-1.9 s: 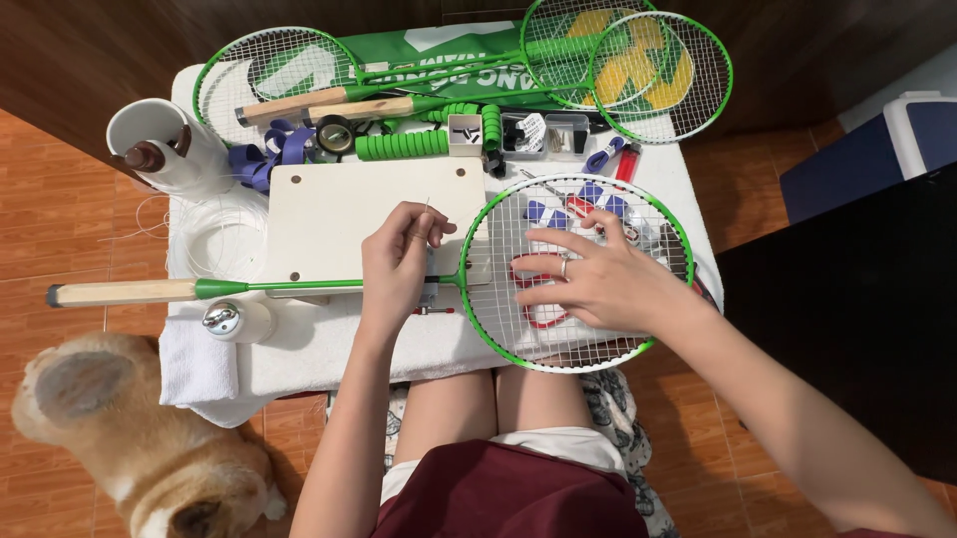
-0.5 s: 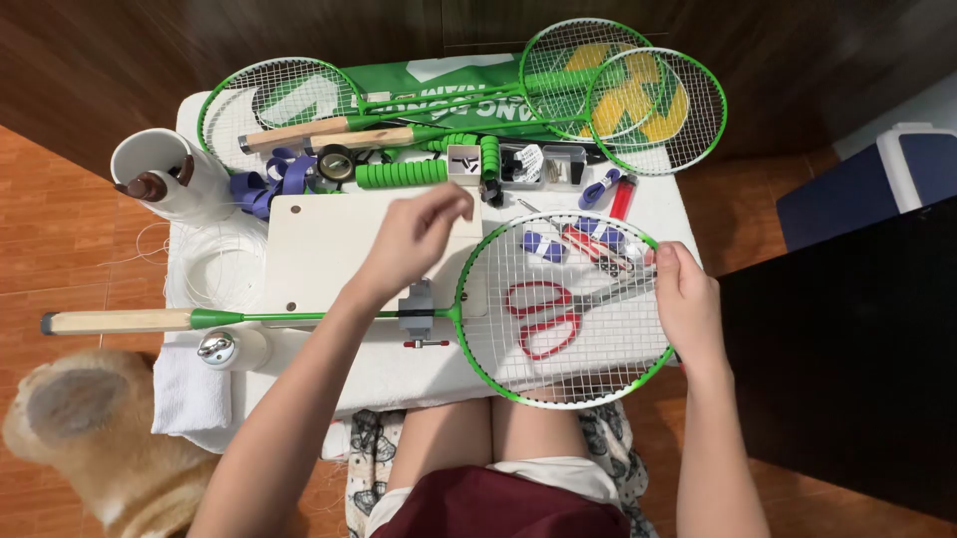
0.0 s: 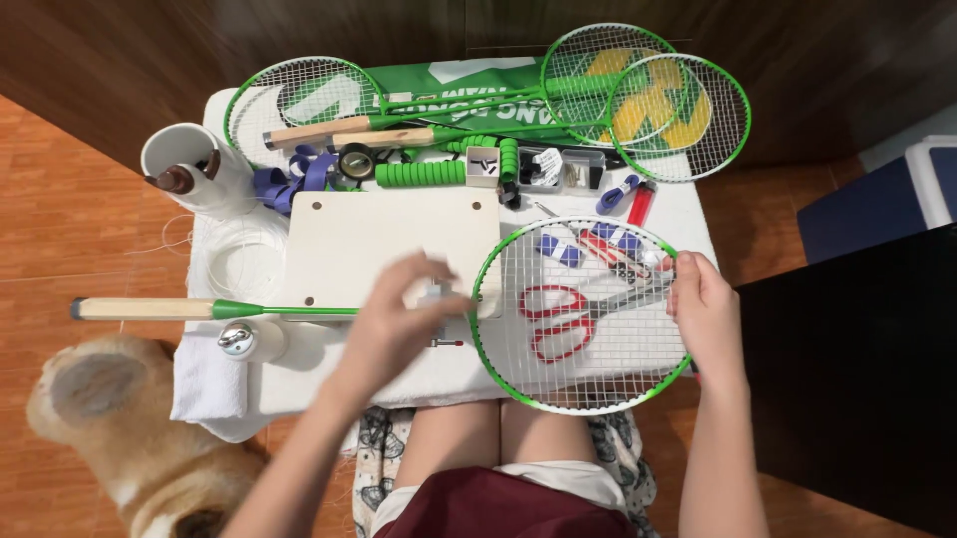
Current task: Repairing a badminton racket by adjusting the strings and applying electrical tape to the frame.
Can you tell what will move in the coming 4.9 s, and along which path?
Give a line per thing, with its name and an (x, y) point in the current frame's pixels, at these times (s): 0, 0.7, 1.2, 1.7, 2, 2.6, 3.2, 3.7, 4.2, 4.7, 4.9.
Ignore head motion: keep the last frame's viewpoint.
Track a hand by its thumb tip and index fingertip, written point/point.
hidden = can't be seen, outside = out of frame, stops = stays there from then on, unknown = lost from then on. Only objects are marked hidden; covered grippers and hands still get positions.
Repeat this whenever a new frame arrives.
green and white badminton racket: (531, 314) (532, 322) (532, 322) (532, 322) (532, 322) (528, 310) (524, 300) (524, 300) (519, 293) stops
left hand: (448, 302)/(466, 293) (472, 372)/(485, 363) (454, 364)/(459, 357) (408, 313)/(395, 292) (454, 255)/(450, 218) (461, 173)/(500, 165) (445, 199)/(469, 178) (456, 238)/(452, 183) (472, 262)/(473, 242) stops
right hand: (683, 255)/(662, 271) (721, 327)/(724, 306) (748, 360)/(745, 342) (743, 370)/(746, 350) (725, 373)/(724, 355) (706, 312)/(678, 298) (686, 261)/(694, 240) (482, 205)/(466, 200) (511, 211)/(494, 217) (504, 213)/(491, 219) (502, 214)/(489, 221)

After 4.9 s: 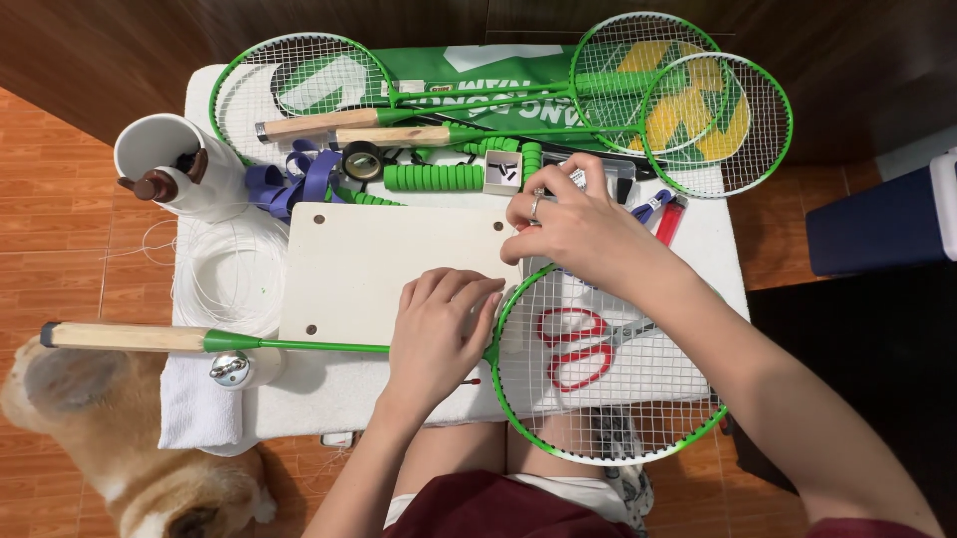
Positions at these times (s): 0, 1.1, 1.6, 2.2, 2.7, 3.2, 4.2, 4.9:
green and white badminton racket: (556, 354) (557, 353) (556, 358) (558, 358) (565, 368) (567, 372) (563, 382) (563, 382)
short piece of white string: hidden hidden (503, 281) (514, 277) (476, 294) (487, 319) hidden (487, 317)
left hand: (495, 303)/(498, 284) (497, 299)/(501, 283) (504, 291)/(507, 288) (506, 286)/(514, 272) (434, 298)/(429, 289) (438, 317)/(447, 329) (457, 334)/(441, 322) (471, 316)/(478, 312)
right hand: (534, 254)/(519, 260) (535, 247)/(522, 254) (552, 276)/(519, 272) (546, 291)/(520, 274) (601, 285)/(600, 235) (623, 275)/(603, 252) (721, 390)/(739, 379) (533, 373)/(543, 346)

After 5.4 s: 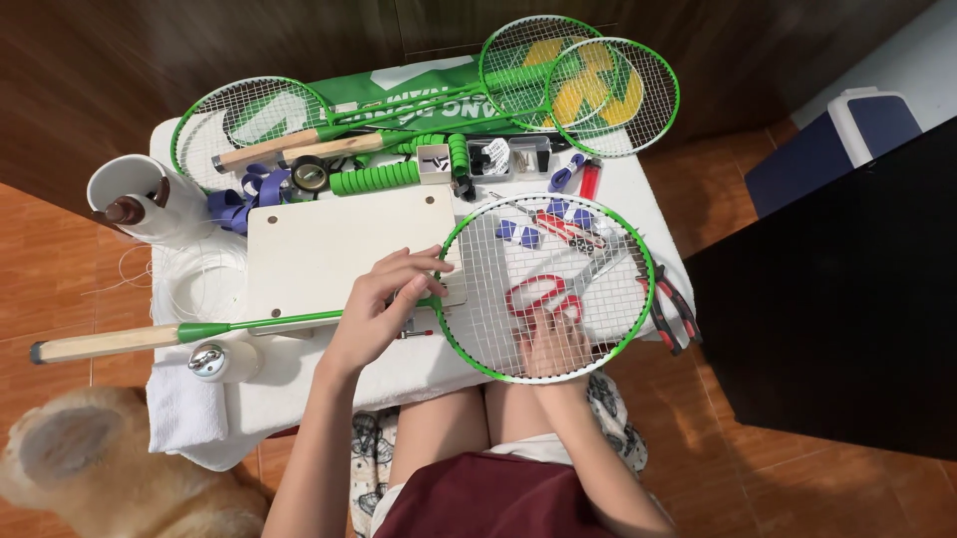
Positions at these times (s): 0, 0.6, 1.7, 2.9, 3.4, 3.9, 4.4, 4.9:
red-handled scissors: (573, 287) (591, 291) (497, 408) (471, 365) (466, 365) (570, 322) (642, 292) (608, 272)
short piece of white string: (444, 257) (433, 259) (425, 266) (428, 267) (409, 270) (405, 317) (400, 368) (428, 395)
left hand: (424, 282)/(436, 297) (399, 260)/(418, 285) (398, 258)/(411, 282) (396, 260)/(409, 285) (383, 262)/(401, 284) (337, 305)/(371, 319) (386, 394)/(422, 390) (421, 403)/(448, 420)
right hand: (522, 339)/(543, 309) (548, 320)/(586, 295) (542, 482)/(492, 481) (497, 380)/(463, 415) (487, 383)/(464, 425) unknown

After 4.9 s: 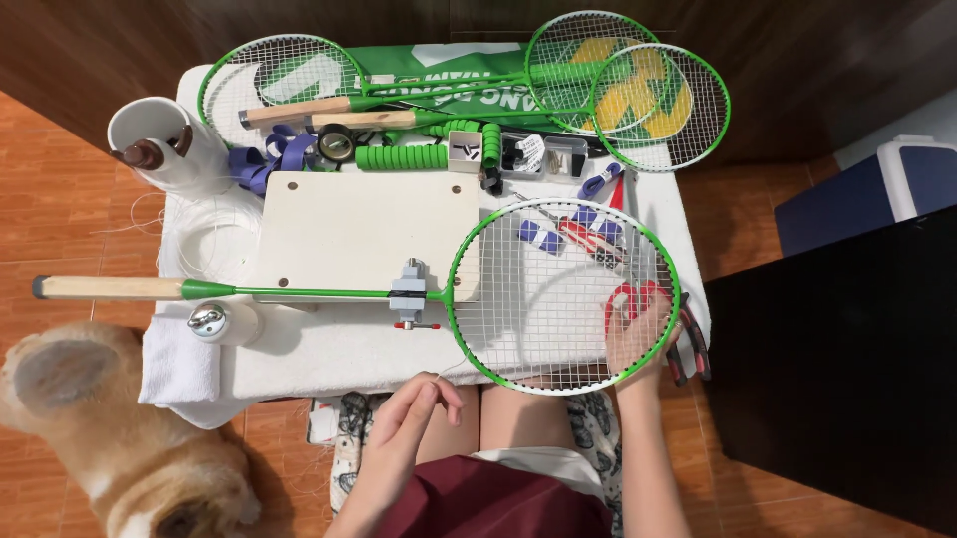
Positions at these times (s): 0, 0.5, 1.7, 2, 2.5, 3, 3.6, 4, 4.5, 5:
green and white badminton racket: (511, 296) (511, 296) (511, 296) (503, 291) (512, 286) (507, 291) (505, 286) (499, 283) stops
red-handled scissors: (631, 279) (569, 307) (563, 292) stops
short piece of white string: (438, 380) (458, 383) (789, 305) hidden hidden hidden hidden hidden hidden hidden
left hand: (430, 386)/(455, 407) (451, 391)/(474, 412) (477, 288)/(460, 238) (477, 260)/(455, 221) (468, 243)/(452, 237) (463, 236)/(458, 226) (559, 370)/(529, 286) (512, 375)/(507, 305) (440, 214)/(444, 203) (430, 220)/(434, 216)
right hand: (614, 305)/(657, 288) (581, 337)/(604, 308) (750, 331)/(747, 316) (675, 289)/(675, 273) (695, 297)/(685, 283) (670, 311)/(648, 290) (655, 333)/(647, 301) (673, 306)/(684, 271) (641, 276)/(644, 239) (642, 269)/(647, 236)

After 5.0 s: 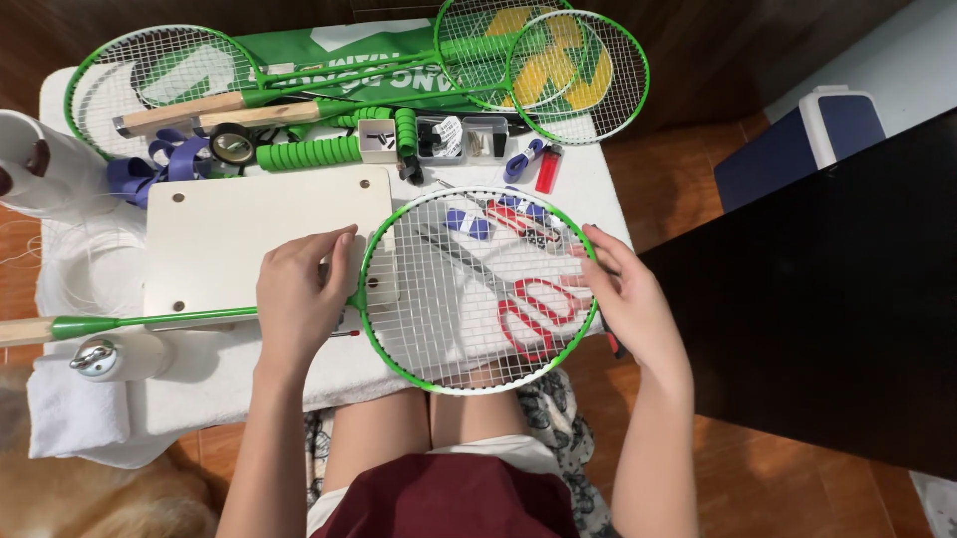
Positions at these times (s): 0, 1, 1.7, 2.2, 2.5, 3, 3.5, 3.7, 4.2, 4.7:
green and white badminton racket: (426, 294) (424, 295) (423, 299) (444, 300) (444, 307) (447, 304) (445, 307) (450, 306) (458, 292) (624, 213)
left hand: (346, 240)/(353, 233) (346, 244)/(351, 239) (345, 245)/(352, 240) (299, 345)/(285, 362) (370, 352)/(362, 359) (321, 342)/(378, 348) (312, 351)/(362, 366) (306, 351)/(343, 354) (276, 339)/(297, 328) outside/(208, 476)
right hand: (581, 267)/(584, 230) (560, 272)/(567, 226) (587, 274)/(572, 254) (615, 306)/(586, 286) (620, 303)/(587, 285) (619, 305)/(586, 289) (627, 302)/(594, 289) (632, 303)/(597, 290) (639, 307)/(609, 292) outside/(884, 173)

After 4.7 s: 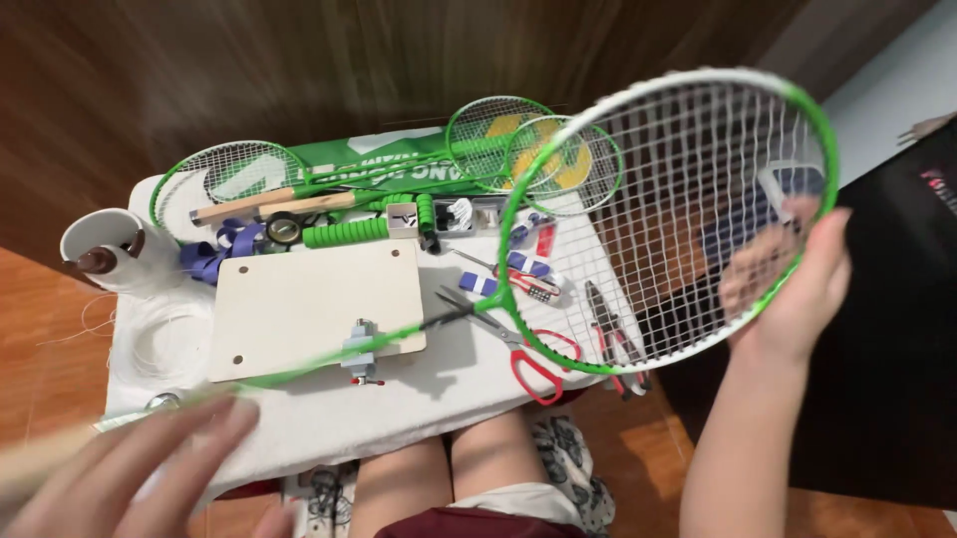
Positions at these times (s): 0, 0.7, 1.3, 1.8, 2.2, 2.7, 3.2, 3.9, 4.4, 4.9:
green and white badminton racket: (598, 257) (522, 360) (552, 297) (613, 256) (600, 227) (564, 273) (499, 347) (484, 356) stops
left hand: (334, 513)/(308, 444) (433, 446)/(453, 463) (469, 364)/(499, 382) (477, 359)/(518, 381) (494, 386)/(488, 413) (461, 396)/(480, 394) (410, 389)/(437, 389) (405, 429)/(428, 432) (413, 430)/(430, 425) (413, 433)/(429, 433)
right hand: (842, 225)/(780, 224) (733, 212)/(666, 206) (722, 298)/(713, 254) (790, 264)/(771, 232) (764, 247)/(736, 201) (650, 327)/(647, 284) (593, 412)/(585, 356) (628, 367)/(647, 316) (630, 360)/(641, 306) (643, 361)/(656, 299)

